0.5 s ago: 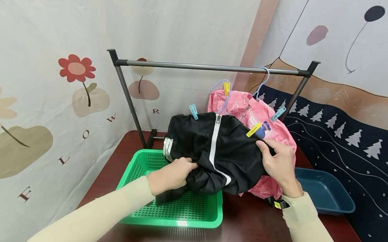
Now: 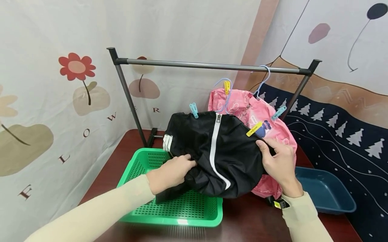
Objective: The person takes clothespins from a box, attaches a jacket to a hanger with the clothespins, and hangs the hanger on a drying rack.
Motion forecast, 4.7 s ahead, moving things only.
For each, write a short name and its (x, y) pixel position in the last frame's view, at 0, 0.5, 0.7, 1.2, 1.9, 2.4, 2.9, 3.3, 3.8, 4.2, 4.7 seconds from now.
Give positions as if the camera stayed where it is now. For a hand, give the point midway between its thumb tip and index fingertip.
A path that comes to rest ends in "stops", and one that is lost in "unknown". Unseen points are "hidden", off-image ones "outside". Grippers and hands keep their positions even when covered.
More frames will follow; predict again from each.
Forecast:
black jacket clipped to a blue hanger: (213, 153) (212, 162) (210, 162) (211, 163) (223, 145) (233, 134) (234, 138) (236, 139) (233, 139) (236, 136) (236, 137)
left hand: (185, 170) (178, 190) (176, 189) (180, 180) (190, 148) (201, 124) (206, 131) (206, 141) (216, 150) (224, 147) (223, 152)
right hand: (253, 142) (250, 145) (249, 146) (250, 146) (261, 138) (268, 133) (263, 134) (264, 136) stops

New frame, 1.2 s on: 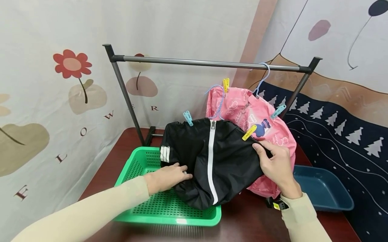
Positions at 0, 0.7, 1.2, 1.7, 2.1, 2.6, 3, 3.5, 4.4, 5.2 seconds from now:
black jacket clipped to a blue hanger: (210, 162) (222, 144) (232, 133) (233, 137) (234, 138) (232, 138) (235, 135) (235, 136) (234, 137) (233, 139)
left hand: (179, 179) (189, 147) (199, 123) (204, 130) (204, 140) (215, 149) (223, 145) (222, 151) (198, 146) (137, 102)
right hand: (249, 145) (260, 137) (267, 132) (262, 133) (263, 135) (262, 135) (264, 135) stops

